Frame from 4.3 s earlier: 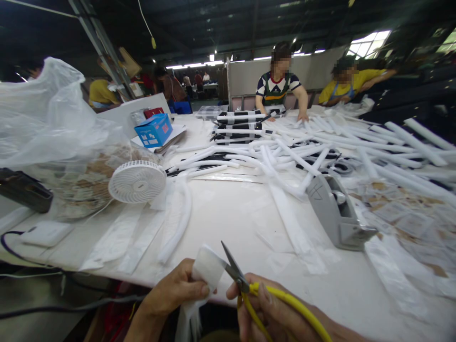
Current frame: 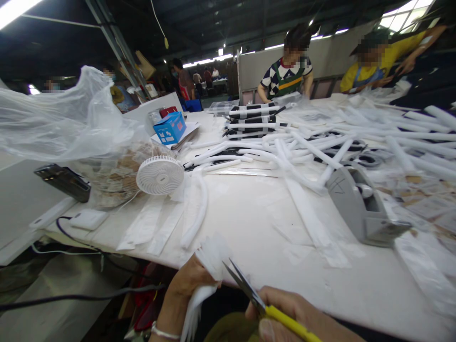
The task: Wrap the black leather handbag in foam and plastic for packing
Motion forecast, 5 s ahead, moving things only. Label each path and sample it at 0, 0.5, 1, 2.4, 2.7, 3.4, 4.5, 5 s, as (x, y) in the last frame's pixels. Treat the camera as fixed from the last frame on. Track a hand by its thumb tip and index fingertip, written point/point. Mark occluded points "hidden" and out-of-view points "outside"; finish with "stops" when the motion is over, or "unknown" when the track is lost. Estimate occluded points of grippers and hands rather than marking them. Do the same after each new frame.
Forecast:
yellow-handled scissors: (268, 309) (264, 301) (261, 281) hidden hidden hidden outside hidden
bundle of white plastic sleeves: (209, 268) (211, 268) hidden (223, 248) (224, 248) (225, 253) (314, 260) outside
right hand: (256, 329)/(250, 327) (256, 318)/(245, 316) (246, 303)/(241, 286) unknown

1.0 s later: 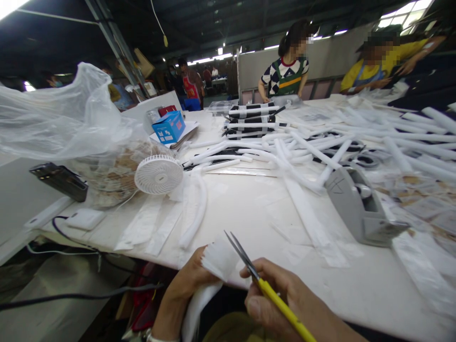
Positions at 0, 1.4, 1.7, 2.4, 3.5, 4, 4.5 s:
yellow-handled scissors: (261, 282) hidden hidden hidden outside hidden hidden
bundle of white plastic sleeves: hidden (223, 248) (223, 248) (225, 253) (314, 260) outside outside

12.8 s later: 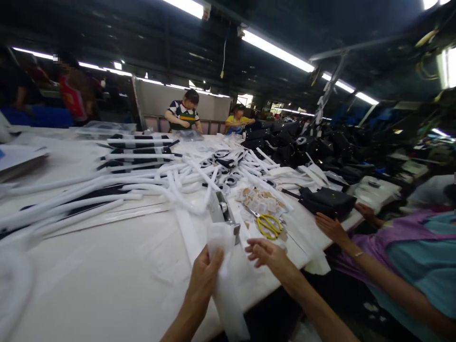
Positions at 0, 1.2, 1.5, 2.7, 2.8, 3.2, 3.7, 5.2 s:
bundle of white plastic sleeves: (222, 261) (280, 232) (272, 242) (240, 212) (250, 238) stops
clear plastic sleeve: hidden hidden hidden hidden hidden (174, 273) (157, 273) (104, 272)
left hand: (225, 249)/(225, 246) (195, 279)/(201, 268) (204, 278)/(205, 266) unknown
right hand: (253, 246)/(246, 244) (279, 205)/(279, 219) (262, 209)/(261, 216) (244, 223)/(239, 215) (244, 216)/(240, 211) (243, 214)/(240, 209) (158, 288)/(164, 255) (158, 238)/(154, 242)

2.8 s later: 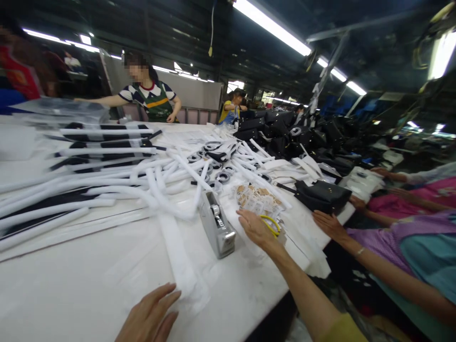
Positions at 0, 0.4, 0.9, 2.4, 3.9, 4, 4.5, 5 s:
clear plastic sleeve: hidden (158, 301) (130, 316) (52, 321) outside outside outside outside
clear plastic sleeve: hidden hidden hidden (132, 267) (135, 328) outside outside outside
left hand: (173, 316)/(177, 292) (141, 324)/(158, 289) (114, 317)/(116, 335) (54, 299)/(86, 290) (54, 307)/(74, 318) (59, 321)/(75, 339) outside outside/(114, 330)
right hand: (242, 220)/(236, 213) (240, 219)/(237, 213) (131, 339)/(142, 285) (137, 256)/(133, 260) (142, 303)/(150, 295) (140, 302)/(149, 289) outside outside/(113, 322)

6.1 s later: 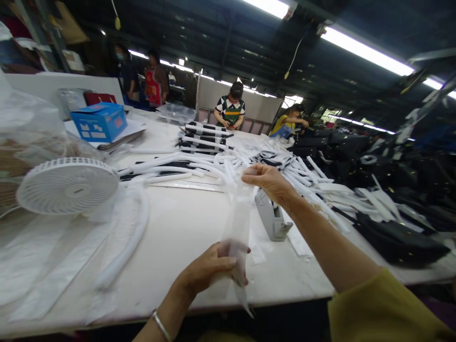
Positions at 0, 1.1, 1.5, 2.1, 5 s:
clear plastic sleeve: (238, 233) (254, 234) (262, 245) (250, 239) (236, 207)
clear plastic sleeve: (239, 235) (255, 235) (262, 246) (251, 240) (236, 208)
left hand: (236, 258)/(246, 250) (241, 252)/(238, 221) (258, 245)/(263, 252) (246, 239)/(243, 244) (128, 239)/(134, 228)
right hand: (241, 180)/(245, 175) (255, 197)/(259, 200) (274, 200)/(276, 204) (259, 221)/(263, 223) (224, 210)/(220, 204)

